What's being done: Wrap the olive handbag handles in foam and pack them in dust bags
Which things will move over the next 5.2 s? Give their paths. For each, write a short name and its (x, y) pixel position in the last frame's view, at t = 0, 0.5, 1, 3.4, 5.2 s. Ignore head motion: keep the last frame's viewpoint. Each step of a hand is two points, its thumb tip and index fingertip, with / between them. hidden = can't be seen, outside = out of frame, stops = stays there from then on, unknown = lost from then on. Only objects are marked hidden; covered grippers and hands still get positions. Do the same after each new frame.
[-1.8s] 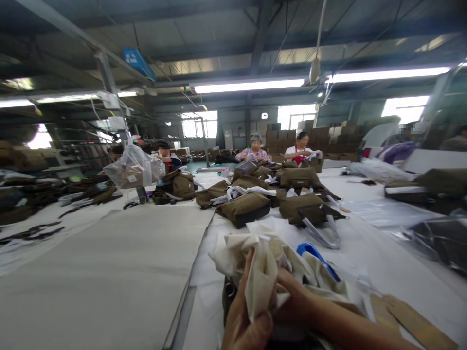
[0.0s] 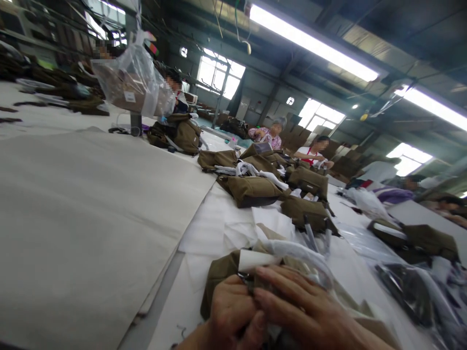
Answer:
olive handbag with beige lining and foam-wrapped handles: (270, 297) (272, 293) (253, 289) (233, 273) (259, 312)
left hand: (260, 320)/(256, 336) (271, 328)/(272, 347) (263, 348)/outside (228, 246)/(230, 227) (258, 324)/(267, 337)
right hand: (277, 316)/(258, 299) (256, 339)/(256, 331) (252, 326)/(254, 330) (239, 280)/(236, 287) (246, 309)/(239, 315)

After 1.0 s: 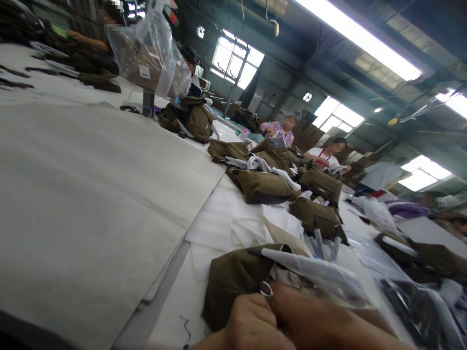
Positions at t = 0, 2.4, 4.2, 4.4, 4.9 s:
olive handbag with beige lining and foam-wrapped handles: (266, 292) (249, 273) (285, 328) outside (329, 345)
left hand: outside (246, 244)/(249, 224) (290, 346)/outside (284, 297)/(275, 335) outside
right hand: (264, 332)/(267, 336) (253, 281)/(247, 287) (268, 319)/(260, 326) (391, 342)/(357, 322) outside

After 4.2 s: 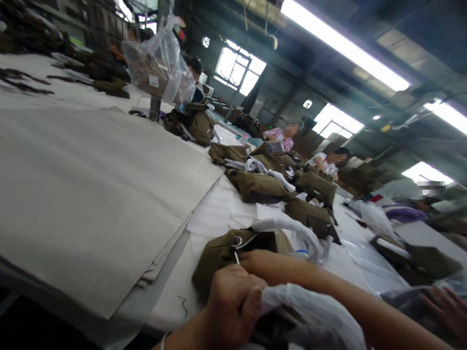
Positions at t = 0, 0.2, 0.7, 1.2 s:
olive handbag with beige lining and foam-wrapped handles: (263, 287) (277, 302) (297, 302) (301, 293)
left hand: (263, 293)/(268, 308) (263, 264)/(256, 295) outside (313, 273)/(310, 260)
right hand: (250, 283)/(244, 287) (341, 294)/(318, 283) outside/(349, 323) (347, 300)/(320, 272)

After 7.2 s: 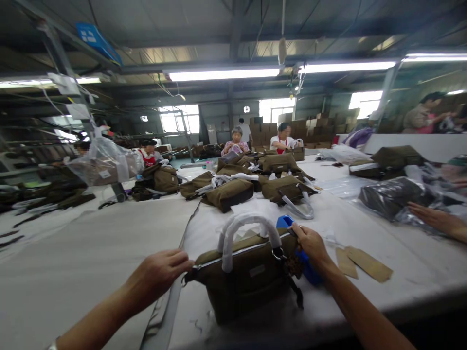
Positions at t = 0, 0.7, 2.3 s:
olive handbag with beige lining and foam-wrapped handles: (244, 274) (246, 278) (254, 279)
right hand: (293, 224)/(289, 232) (272, 239)/(269, 229) outside

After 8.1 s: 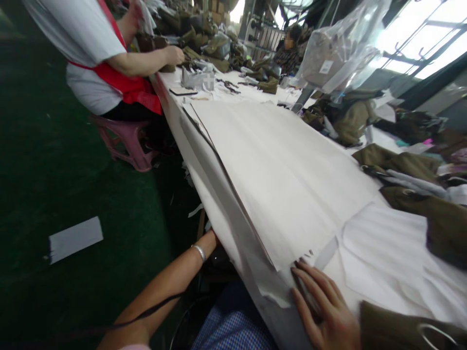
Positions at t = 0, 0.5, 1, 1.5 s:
left hand: (228, 212)/(231, 212) (186, 205)/(192, 202) unknown
right hand: (298, 293)/(295, 271) (308, 306)/(303, 283) outside outside

